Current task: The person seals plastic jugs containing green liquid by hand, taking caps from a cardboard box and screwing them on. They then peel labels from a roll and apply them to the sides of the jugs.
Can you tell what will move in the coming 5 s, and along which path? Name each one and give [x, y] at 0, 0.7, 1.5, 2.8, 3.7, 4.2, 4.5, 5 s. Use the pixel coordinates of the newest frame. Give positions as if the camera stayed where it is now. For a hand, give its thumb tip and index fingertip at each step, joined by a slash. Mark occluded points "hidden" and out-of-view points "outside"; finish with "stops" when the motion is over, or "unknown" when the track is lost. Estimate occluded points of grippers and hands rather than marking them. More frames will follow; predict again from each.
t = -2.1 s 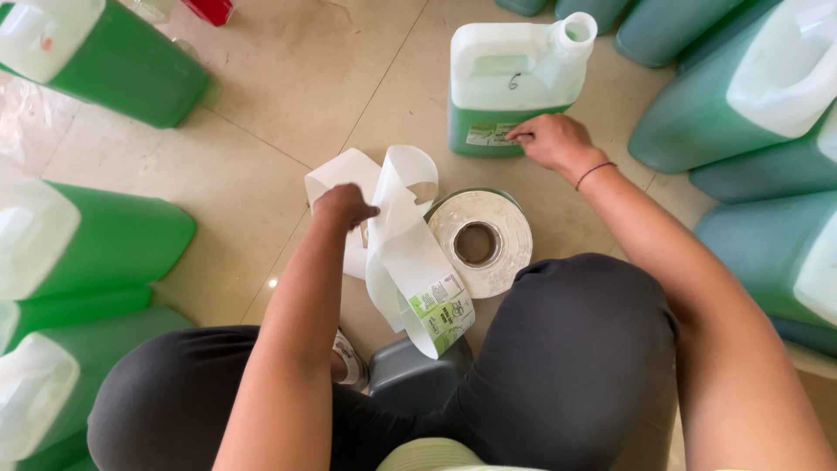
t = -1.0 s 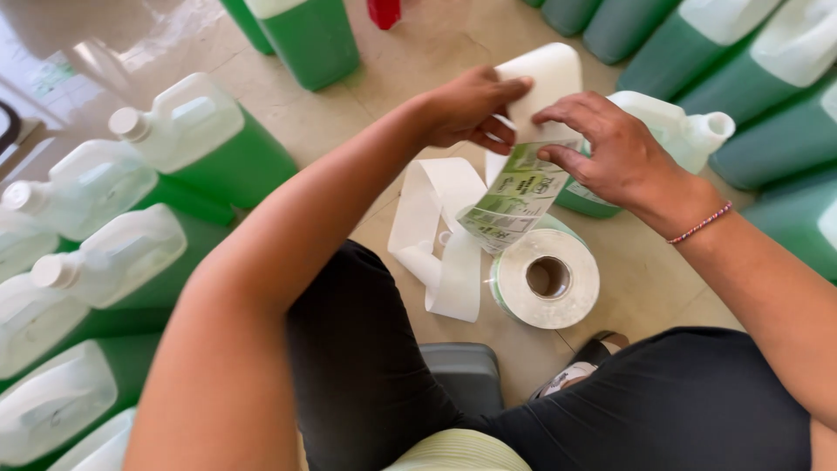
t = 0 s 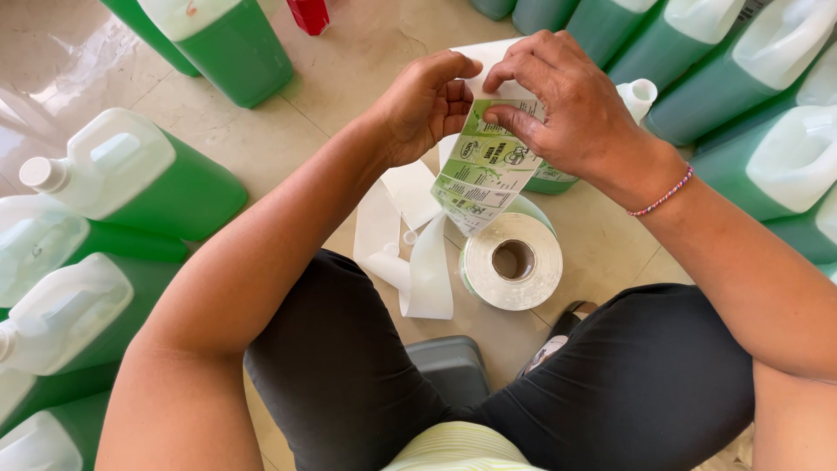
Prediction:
jug of green liquid: hidden hidden hidden [785, 155] [827, 122] [771, 130] [787, 127] [787, 127]
label backing strip trailing from roll: [484, 154] [495, 151] [497, 156] [465, 208] [679, 83] stops
green and white soap label: [494, 154] [500, 150] [501, 152] outside [820, 273] [761, 270] [724, 237] [695, 213]
left hand: [469, 61]/[483, 74] [482, 77]/[483, 65] [484, 81]/[486, 71] [442, 212]/[440, 203] [826, 149]/outside [749, 85]/[822, 73] [772, 108]/[817, 63] [701, 196]/[688, 190]
right hand: [489, 121]/[499, 93] [495, 115]/[496, 87] [498, 116]/[501, 97] outside outside [789, 234]/[792, 224] [744, 208]/[787, 201] [732, 199]/[777, 193]

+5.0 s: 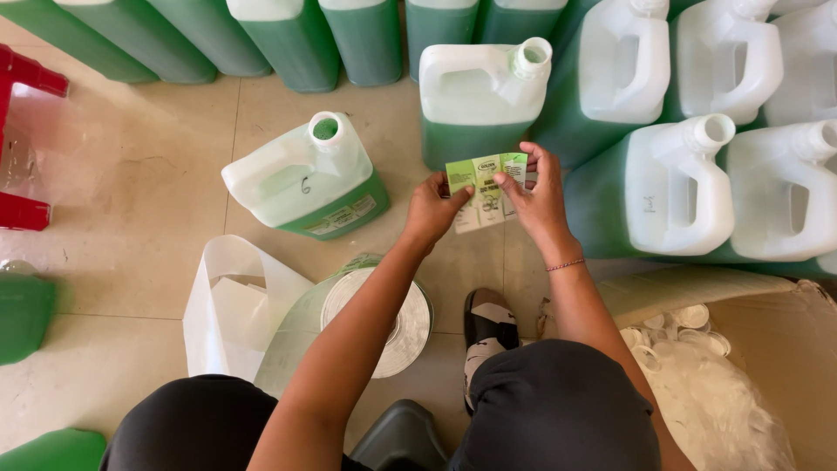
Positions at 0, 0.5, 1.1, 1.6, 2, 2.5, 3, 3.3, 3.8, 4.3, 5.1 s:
jug of green liquid marked 6: [306, 181] [306, 181] [306, 181] [306, 181] [306, 181] [306, 181] [306, 181] [306, 181] [306, 181] [306, 181] [297, 198]
jug of green liquid: [481, 99] [481, 99] [481, 99] [481, 99] [481, 99] [481, 99] [481, 99] [481, 99] [481, 99] [481, 99] [432, 132]
green and white soap label: [485, 190] [480, 174] [481, 170] [481, 166] [481, 162] [485, 158] [484, 155] [482, 154] [478, 145] [461, 143] [433, 175]
left hand: [473, 187]/[465, 179] [454, 165]/[445, 168] [455, 157]/[448, 161] [457, 151]/[448, 159] [445, 161]/[432, 159] [475, 163]/[483, 157] [467, 172]/[481, 166] [447, 163]/[461, 164] [424, 129]/[427, 127] [305, 150]/[277, 119] [302, 182]/[286, 159]
right hand: [495, 175]/[523, 145] [519, 162]/[524, 147] [523, 158]/[525, 149] [522, 157]/[525, 148] [525, 157]/[528, 147] [525, 158]/[528, 146] [528, 159]/[532, 143] [521, 158]/[521, 149] [456, 162]/[446, 156] [460, 94]/[450, 63] [419, 104]/[414, 93]

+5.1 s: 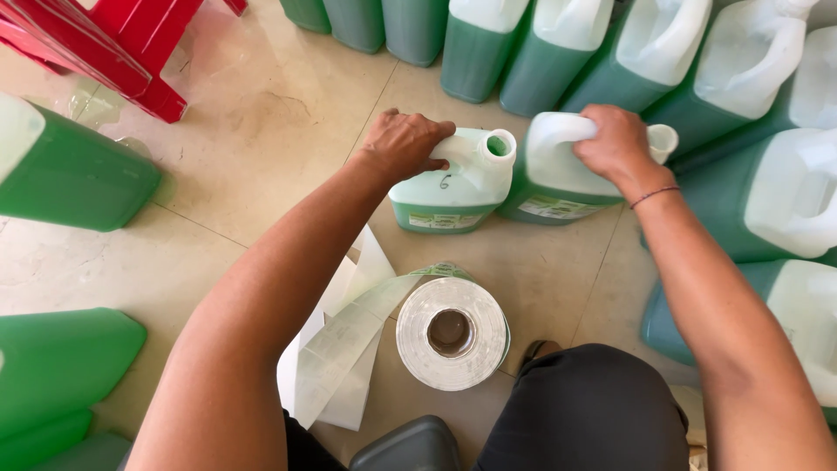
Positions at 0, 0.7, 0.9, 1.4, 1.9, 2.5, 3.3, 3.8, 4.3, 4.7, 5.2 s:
jug of green liquid marked 6: [449, 183] [339, 157] [333, 159] [317, 166] stops
jug of green liquid: [582, 170] [442, 158] [428, 161] [402, 258] stops
label backing strip trailing from roll: [343, 334] [343, 334] [343, 334] [316, 325] [319, 329] [300, 304] [344, 303] [255, 293] [318, 442] [351, 460] [344, 467]
green and white soap label: [556, 208] [447, 194] [439, 191] [426, 198] stops
green and white soap label: hidden hidden hidden hidden hidden hidden hidden hidden [308, 284] [364, 335] [341, 344]
left hand: [446, 168]/[441, 141] [327, 136]/[315, 107] [316, 132]/[307, 96] [344, 347]/[323, 325] [352, 272]/[368, 250] [228, 301]/[224, 288] [323, 283]/[368, 307] [223, 205]/[253, 181] [321, 278]/[318, 238] [331, 310]/[346, 302] [284, 295]/[295, 346]
right hand: [578, 139]/[577, 127] [444, 123]/[442, 107] [436, 116]/[433, 101] [393, 155]/[374, 118] [352, 294]/[328, 246] [434, 231]/[405, 234] [425, 243]/[364, 217] [400, 304]/[335, 283] [343, 326]/[313, 304] [341, 332]/[320, 325] [335, 338]/[318, 339]

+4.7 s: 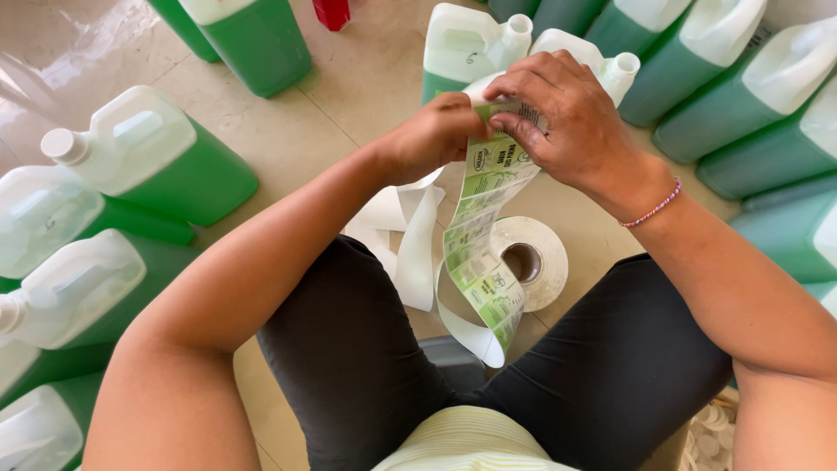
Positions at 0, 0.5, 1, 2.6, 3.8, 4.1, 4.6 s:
jug of green liquid: hidden hidden hidden hidden [746, 211] [700, 169] [649, 131]
label backing strip trailing from roll: [481, 209] [474, 213] [477, 211] [530, 259] stops
green and white soap label: [504, 141] [486, 139] [484, 140] outside outside outside outside
left hand: [480, 120]/[486, 128] [453, 91]/[447, 134] [452, 91]/[463, 132] [480, 185]/[477, 153] outside [706, 138]/[710, 120] [644, 102]/[676, 83]
right hand: [495, 122]/[493, 96] [485, 130]/[483, 112] [484, 127]/[483, 114] outside outside outside outside

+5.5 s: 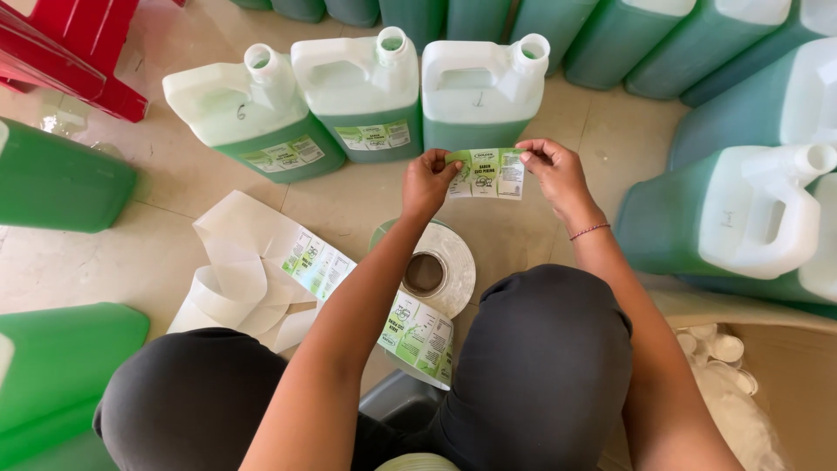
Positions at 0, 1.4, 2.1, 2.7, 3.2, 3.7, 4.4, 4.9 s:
label backing strip trailing from roll: [320, 272] [320, 272] [320, 272] [320, 272] [320, 272] [320, 272] [320, 272] [356, 275]
green and white soap label: [484, 174] [475, 151] [477, 149] [485, 141] [470, 136] [460, 148] [469, 152] [475, 155]
green and white soap label: hidden hidden hidden hidden hidden hidden [318, 273] [328, 208]
left hand: [460, 163]/[454, 160] [449, 145]/[431, 152] [463, 161]/[466, 148] [483, 164]/[491, 151] [477, 172]/[487, 160] [398, 179]/[404, 170] [319, 305]/[329, 310] [350, 262]/[338, 228]
right hand: [524, 156]/[518, 149] [505, 152]/[501, 145] [508, 151]/[506, 143] [513, 150]/[514, 140] [502, 156]/[497, 149] [464, 167]/[451, 166] [353, 166]/[344, 168] [306, 238]/[282, 223]

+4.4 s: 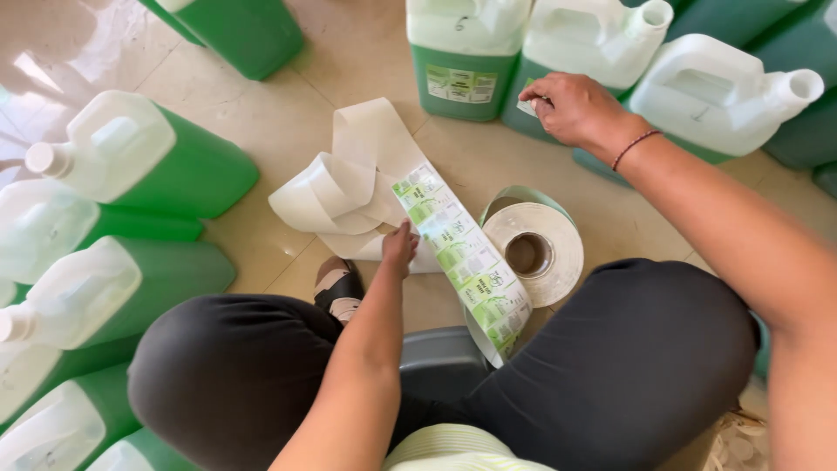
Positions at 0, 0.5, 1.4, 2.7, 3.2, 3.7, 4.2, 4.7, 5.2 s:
label backing strip trailing from roll: [442, 233] [491, 200] [502, 214] [505, 248] [489, 251] [459, 225] [651, 257] stops
green and white soap label: [666, 142] [693, 141] stops
green and white soap label: [421, 194] [478, 135] [512, 131] [511, 143] [496, 128] [699, 127] outside outside outside
left hand: [407, 221]/[412, 231] [479, 192]/[484, 155] [490, 128]/[508, 123] [466, 100]/[494, 107] [453, 106]/[474, 110] [413, 236]/[407, 232] [677, 157]/[720, 134] outside outside
right hand: [539, 102]/[527, 101] [473, 143]/[460, 118] [492, 122]/[484, 101] [485, 127]/[481, 122] [491, 113]/[486, 108] unknown

